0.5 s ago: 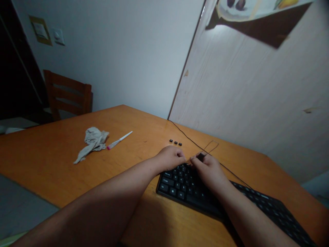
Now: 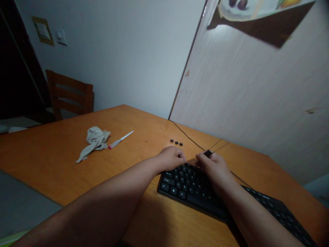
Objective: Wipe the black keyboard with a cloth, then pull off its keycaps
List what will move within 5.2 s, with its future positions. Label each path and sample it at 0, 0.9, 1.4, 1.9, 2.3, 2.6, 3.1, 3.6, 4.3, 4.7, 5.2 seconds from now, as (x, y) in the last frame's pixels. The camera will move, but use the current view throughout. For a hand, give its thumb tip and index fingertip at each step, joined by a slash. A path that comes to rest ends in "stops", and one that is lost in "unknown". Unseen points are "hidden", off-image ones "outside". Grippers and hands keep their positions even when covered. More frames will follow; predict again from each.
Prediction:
wire keycap puller with black handle: (208, 153) (212, 151) (199, 157) (195, 160) (196, 160) (197, 159) (198, 160) (198, 160) (196, 144) (192, 143) (191, 143)
black keycap: hidden hidden (190, 164) (191, 161) (188, 158) (189, 156) (189, 156) (189, 158) (189, 147) (185, 145) (184, 146)
left hand: (185, 161)/(183, 163) (186, 166)/(188, 165) (187, 165)/(187, 164) (188, 162)/(187, 163) (188, 156)/(186, 157) (188, 155)/(189, 155) (190, 156)/(188, 154) (189, 156)/(186, 147) (176, 145)/(176, 147) stops
right hand: (196, 155)/(198, 162) (203, 150)/(199, 156) (193, 159)/(192, 159) (191, 164)/(189, 166) (190, 161)/(186, 161) (190, 159)/(187, 158) (189, 159)/(189, 158) (191, 161)/(188, 158) (191, 149)/(190, 148) (186, 148)/(186, 148) (185, 148)/(185, 148)

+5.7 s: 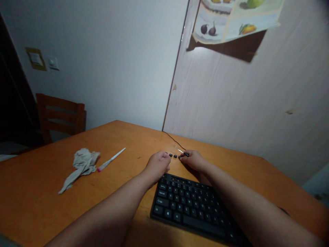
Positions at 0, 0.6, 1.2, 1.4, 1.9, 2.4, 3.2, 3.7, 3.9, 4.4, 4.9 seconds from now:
wire keycap puller with black handle: (187, 154) (189, 150) (214, 155) (208, 164) (201, 172) (197, 173) (192, 173) (196, 170) (196, 169) (198, 171) (205, 166)
left hand: (170, 160)/(170, 161) (170, 161)/(171, 161) (171, 161)/(171, 162) (173, 162)/(173, 163) (176, 163)/(175, 166) (177, 165)/(176, 167) (178, 167)/(178, 169) (180, 170)/(179, 173) (182, 172)/(181, 177) (182, 176)/(181, 179) (182, 176)/(181, 179)
right hand: (181, 160)/(181, 159) (188, 152)/(188, 155) (207, 156)/(202, 159) (203, 166)/(199, 166) (196, 176)/(191, 175) (192, 177)/(188, 178) (187, 177)/(186, 183) (187, 170)/(190, 177) (188, 170)/(191, 178) (191, 172)/(194, 181) (195, 167)/(196, 175)

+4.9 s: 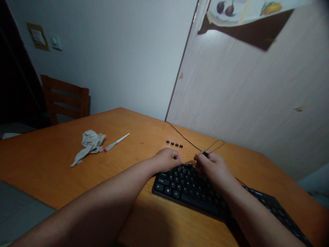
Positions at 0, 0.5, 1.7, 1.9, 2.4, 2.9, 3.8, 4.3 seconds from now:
wire keycap puller with black handle: (205, 154) (204, 154) (194, 160) (203, 155) (200, 144) (192, 144) (209, 141) (212, 148)
black keycap: hidden (188, 161) (185, 157) (192, 154) (191, 148) (186, 147) stops
black keyboard cable: (194, 145) (194, 145) (194, 145) (194, 145) (194, 145) (194, 145) (201, 146) (209, 150)
left hand: (182, 162)/(181, 165) (188, 163)/(186, 161) (186, 156)/(188, 158) (181, 150)/(181, 151) (175, 145)/(174, 149) stops
right hand: (196, 154)/(196, 161) (193, 152)/(194, 160) (188, 161)/(185, 158) (193, 156)/(192, 154) (193, 150)/(193, 149) (186, 150)/(187, 148) (202, 147)/(203, 147) (209, 155)/(210, 156)

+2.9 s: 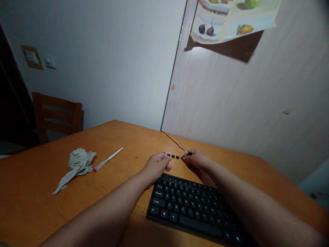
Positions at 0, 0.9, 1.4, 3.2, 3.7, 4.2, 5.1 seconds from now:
wire keycap puller with black handle: (189, 154) (205, 150) (209, 157) hidden (248, 166) (236, 153) (220, 167)
black keyboard cable: (181, 148) (196, 158) (203, 161) hidden (229, 157) (224, 153) (219, 151)
left hand: (171, 160)/(171, 163) (171, 159)/(171, 163) (171, 159)/(170, 164) (172, 160)/(169, 165) (172, 160)/(169, 165) (172, 160)/(169, 164) (174, 145)/(173, 147)
right hand: (183, 160)/(184, 159) (199, 157)/(200, 157) (207, 165)/(209, 165) unknown

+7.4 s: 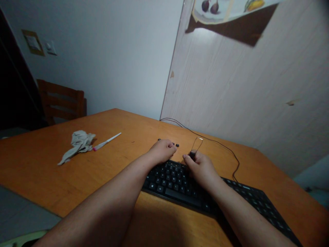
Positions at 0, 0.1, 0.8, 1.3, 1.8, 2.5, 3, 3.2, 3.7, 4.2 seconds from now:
wire keycap puller with black handle: (193, 155) (193, 154) (193, 156) (189, 158) (193, 157) (205, 152) (203, 153) (202, 153) (206, 152) (197, 161)
black keycap: hidden hidden hidden hidden hidden (190, 159) (188, 156) stops
left hand: (176, 149)/(173, 156) (176, 151)/(173, 157) (176, 153)/(173, 159) (175, 154)/(172, 158) (177, 161)/(173, 163) (182, 161)/(184, 157) (188, 159)/(186, 157) (187, 159)/(186, 157) (184, 157)/(184, 153) (185, 158)/(184, 151)
right hand: (184, 155)/(186, 162) (185, 155)/(187, 161) (185, 157)/(187, 163) (183, 159)/(185, 165) (186, 159)/(188, 163) (193, 151)/(194, 158) (190, 151)/(193, 155) (190, 151)/(191, 154) (195, 149)/(193, 150) (187, 159)/(186, 155)

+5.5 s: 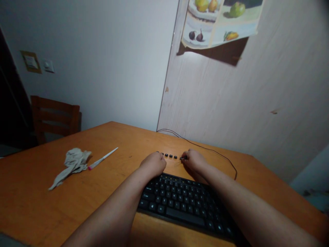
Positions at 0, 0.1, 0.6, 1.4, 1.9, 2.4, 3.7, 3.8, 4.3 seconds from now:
wire keycap puller with black handle: (186, 156) (186, 157) (185, 157) (216, 151) (214, 166) (207, 167) (201, 171) (201, 171) (199, 172)
left hand: (164, 162)/(163, 167) (164, 162)/(163, 167) (163, 161)/(163, 167) (163, 162)/(163, 167) (172, 167)/(173, 170) (192, 173)/(190, 179) (183, 174)/(184, 177) stops
right hand: (184, 159)/(182, 158) (184, 159)/(182, 158) (182, 159)/(182, 159) (206, 152)/(204, 158) (204, 165)/(205, 166) (199, 169)/(197, 165) (193, 173)/(193, 175) (193, 173)/(194, 175) (191, 175)/(192, 177)

